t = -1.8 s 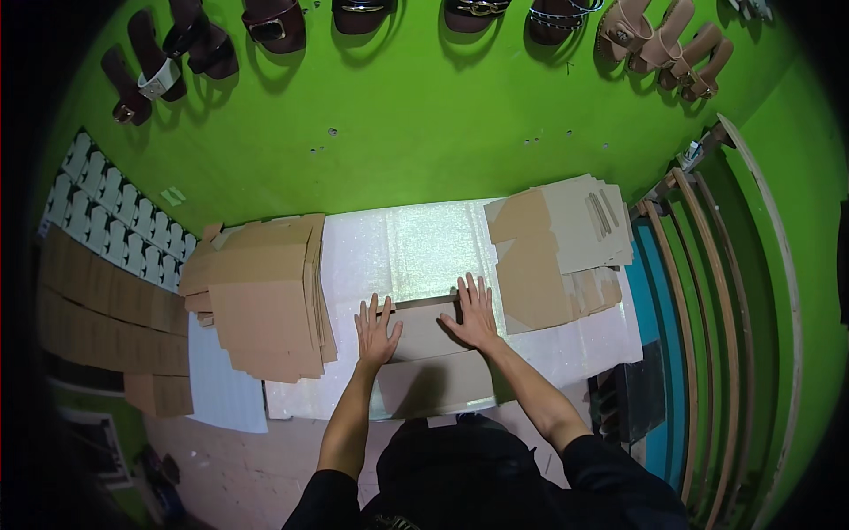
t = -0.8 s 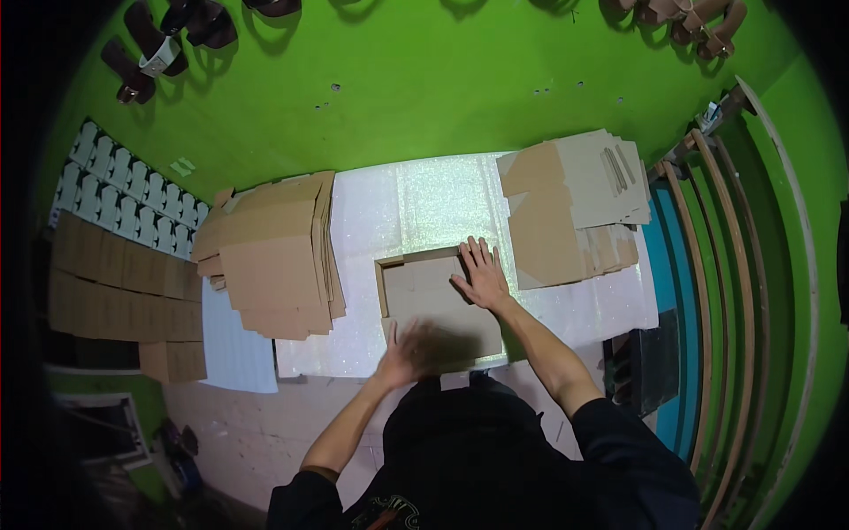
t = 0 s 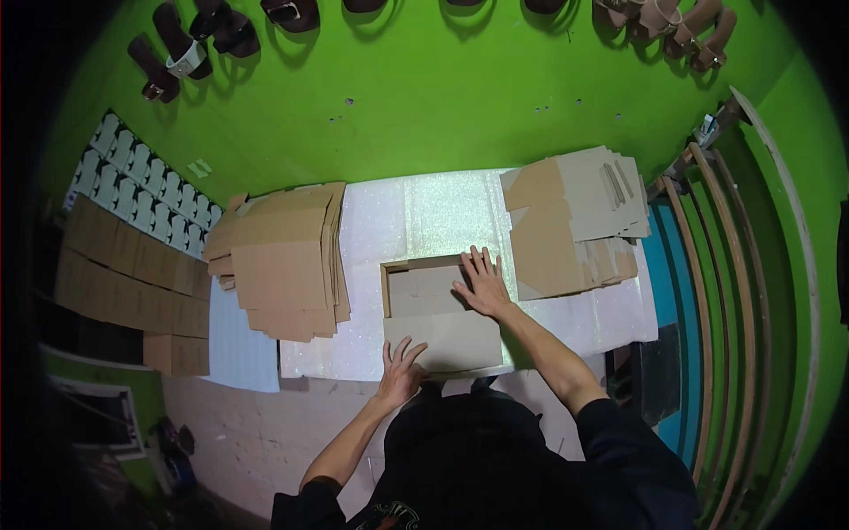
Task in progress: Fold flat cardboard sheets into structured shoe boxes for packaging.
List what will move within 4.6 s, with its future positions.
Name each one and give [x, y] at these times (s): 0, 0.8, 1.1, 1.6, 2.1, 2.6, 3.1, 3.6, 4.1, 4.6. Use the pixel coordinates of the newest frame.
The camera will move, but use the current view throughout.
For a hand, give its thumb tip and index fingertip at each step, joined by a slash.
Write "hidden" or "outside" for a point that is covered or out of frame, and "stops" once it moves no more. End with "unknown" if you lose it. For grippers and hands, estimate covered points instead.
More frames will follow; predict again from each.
brown cardboard shoe box: [432, 302] [437, 298] [437, 300] [436, 300] [434, 280] [436, 286] [436, 289] [437, 291] [435, 287] [442, 292]
left hand: [421, 377]/[420, 374] [416, 358]/[410, 356] [418, 361]/[409, 360] [427, 357]/[426, 343] [417, 304]/[417, 289] [417, 269]/[413, 259] [414, 271]/[409, 263] [412, 274]/[409, 263] [442, 324]/[432, 275] [417, 315]/[392, 271]
right hand: [455, 285]/[464, 252] [466, 352]/[473, 347] [470, 351]/[475, 349] [473, 341]/[478, 339] [454, 299]/[459, 285] [447, 260]/[454, 256] [448, 263]/[452, 253] [455, 265]/[454, 254] [439, 266]/[439, 250] [454, 273]/[468, 271]

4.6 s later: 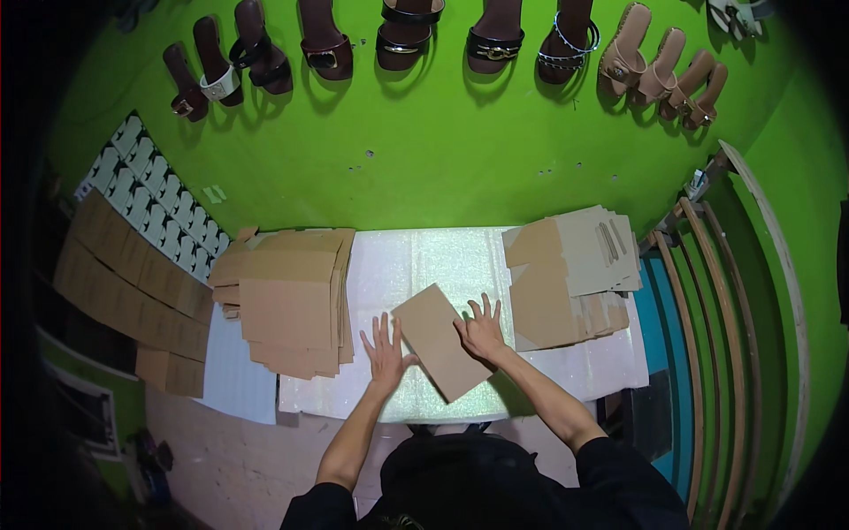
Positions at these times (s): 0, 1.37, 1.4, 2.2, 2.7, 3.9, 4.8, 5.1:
brown cardboard shoe box: [443, 341] [460, 363] [460, 364] [440, 342] [439, 354] [260, 462] [154, 392] [156, 371]
left hand: [418, 361]/[398, 319] [445, 402]/[427, 366] [452, 404]/[434, 365] [422, 381]/[419, 347] [415, 385]/[416, 363] [258, 496]/[237, 477] [153, 423]/[136, 402] [151, 398]/[137, 376]
right hand: [456, 324]/[468, 322] [471, 331]/[467, 312] [471, 334]/[468, 313] [461, 373]/[456, 336] [452, 390]/[456, 362] [285, 495]/[269, 480] [165, 422]/[153, 403] [161, 399]/[153, 381]

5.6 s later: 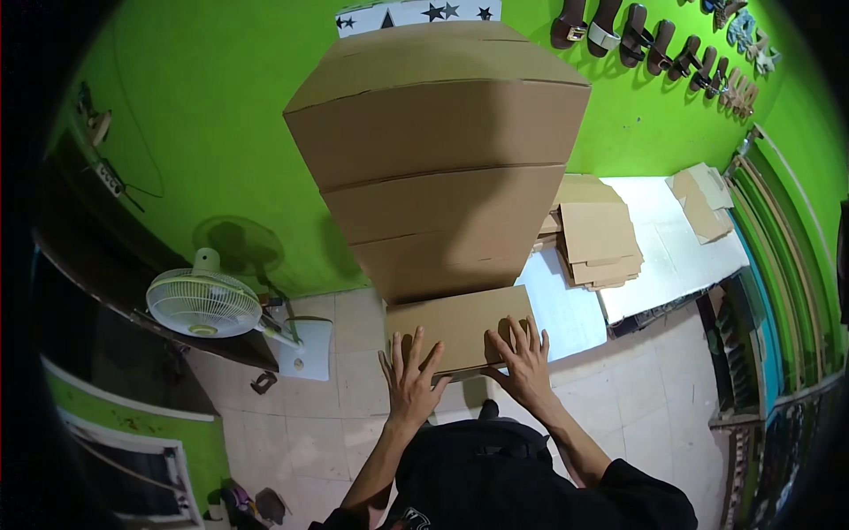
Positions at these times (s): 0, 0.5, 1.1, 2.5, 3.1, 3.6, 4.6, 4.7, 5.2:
left hand: [444, 382]/[441, 345] [442, 373]/[439, 340] [465, 392]/[449, 356] [649, 396]/[646, 367] [709, 341]/[705, 317] [717, 278]/[714, 260] [716, 246]/[713, 235] [715, 245]/[712, 236] [709, 233]/[707, 227]
right hand: [485, 373]/[491, 333] [484, 366]/[488, 326] [507, 372]/[526, 325] [663, 387]/[674, 355] [717, 332]/[722, 310] [731, 280]/[734, 266] [733, 251]/[731, 239] stops

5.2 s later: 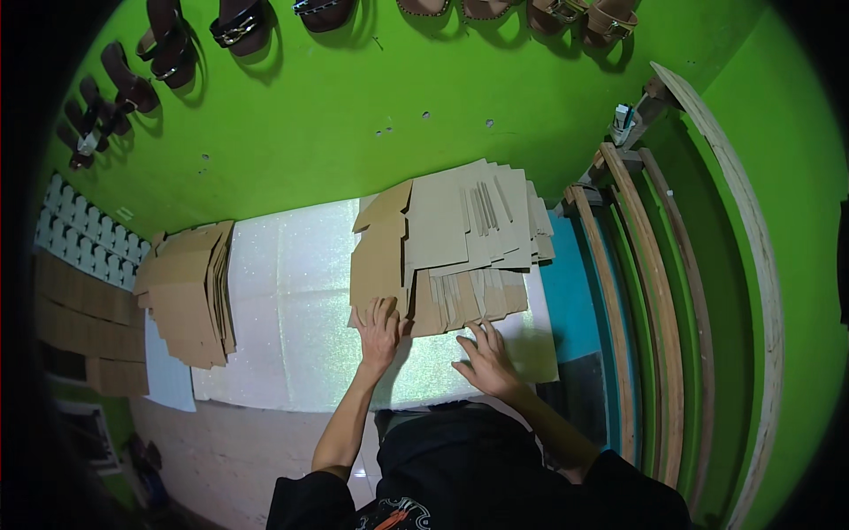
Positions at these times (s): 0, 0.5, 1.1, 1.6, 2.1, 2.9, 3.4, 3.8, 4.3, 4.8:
foldable cardboard box blank: [386, 258] [379, 281] [318, 326] [322, 324] [319, 325] [318, 329] [299, 329] [279, 328] [294, 347] [304, 362]
left hand: [405, 323]/[396, 314] [362, 370]/[358, 363] [307, 369]/[294, 349] [312, 363]/[296, 340] [304, 356]/[305, 340] [289, 373]/[263, 350] [258, 334]/[250, 313] [245, 343]/[244, 342] [278, 382]/[264, 366] [261, 377]/[259, 377]
right hand: [456, 364]/[461, 339] [408, 370]/[412, 345] [350, 363]/[348, 340] [348, 358]/[346, 334] [344, 350]/[337, 324] [318, 305]/[329, 298] [308, 310]/[312, 310] [302, 327]/[305, 317] [326, 376]/[332, 372] [326, 386]/[343, 368]

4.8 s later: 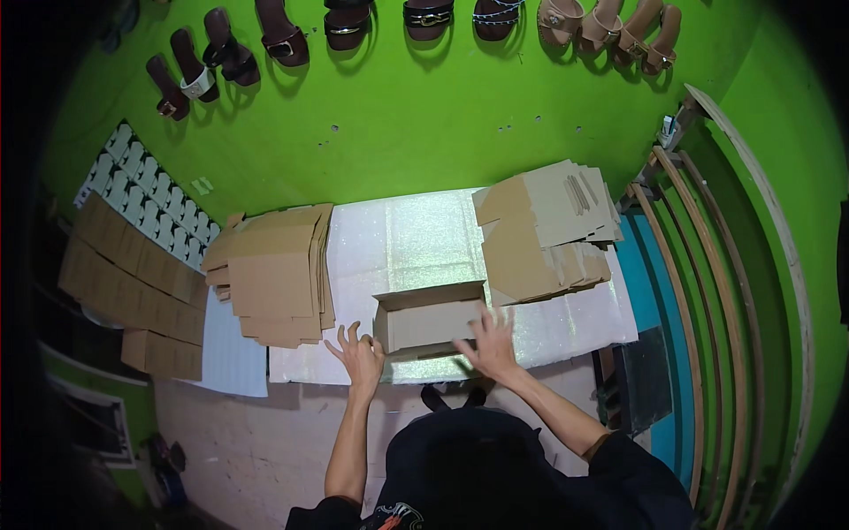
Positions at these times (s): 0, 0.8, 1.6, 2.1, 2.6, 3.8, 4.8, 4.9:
foldable cardboard box blank: [431, 322] [403, 334] [411, 329] [414, 332] stops
left hand: [375, 343]/[370, 345] [336, 349]/[333, 350] [341, 350]/[332, 340] [357, 344]/[346, 346] [370, 358]/[364, 356] [362, 346]/[348, 345] [370, 350]/[369, 354] [369, 349]/[368, 353]
right hand: [457, 342]/[474, 324] [468, 338]/[475, 336] [492, 336]/[507, 323] [474, 339]/[494, 339] [471, 342]/[479, 343] [431, 369]/[435, 339] [410, 386]/[412, 356] [410, 383]/[415, 352]

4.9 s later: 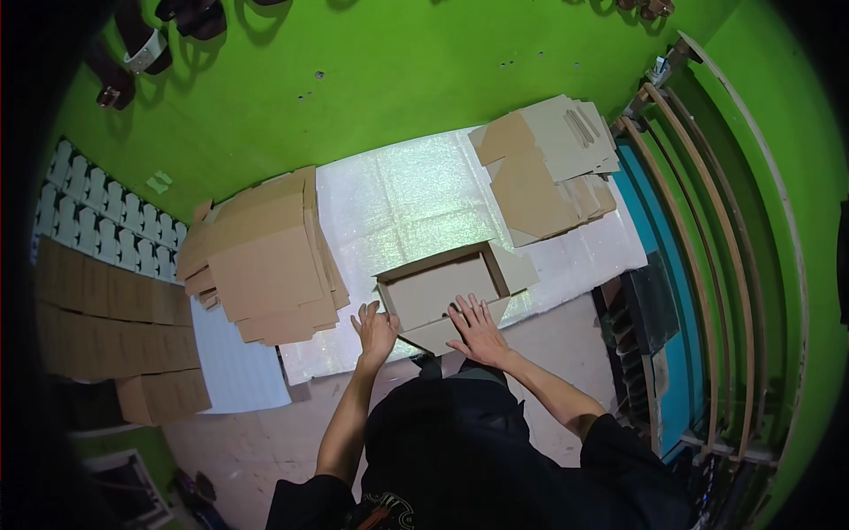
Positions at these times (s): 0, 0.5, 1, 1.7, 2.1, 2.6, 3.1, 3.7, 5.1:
left hand: [394, 318]/[392, 323] [435, 342]/[421, 321] [429, 331]/[415, 326] [412, 319]/[393, 301] [392, 274]/[374, 249] [409, 301]/[395, 278] [409, 308]/[398, 281] [395, 312]/[397, 278] [419, 310]/[412, 285]
right hand: [449, 345]/[449, 311] [452, 340]/[456, 308] [491, 318]/[497, 297] [492, 285]/[495, 258] [464, 245]/[461, 221] [471, 263]/[468, 247] [475, 276]/[471, 249] [477, 259]/[458, 239] [471, 257]/[461, 238]

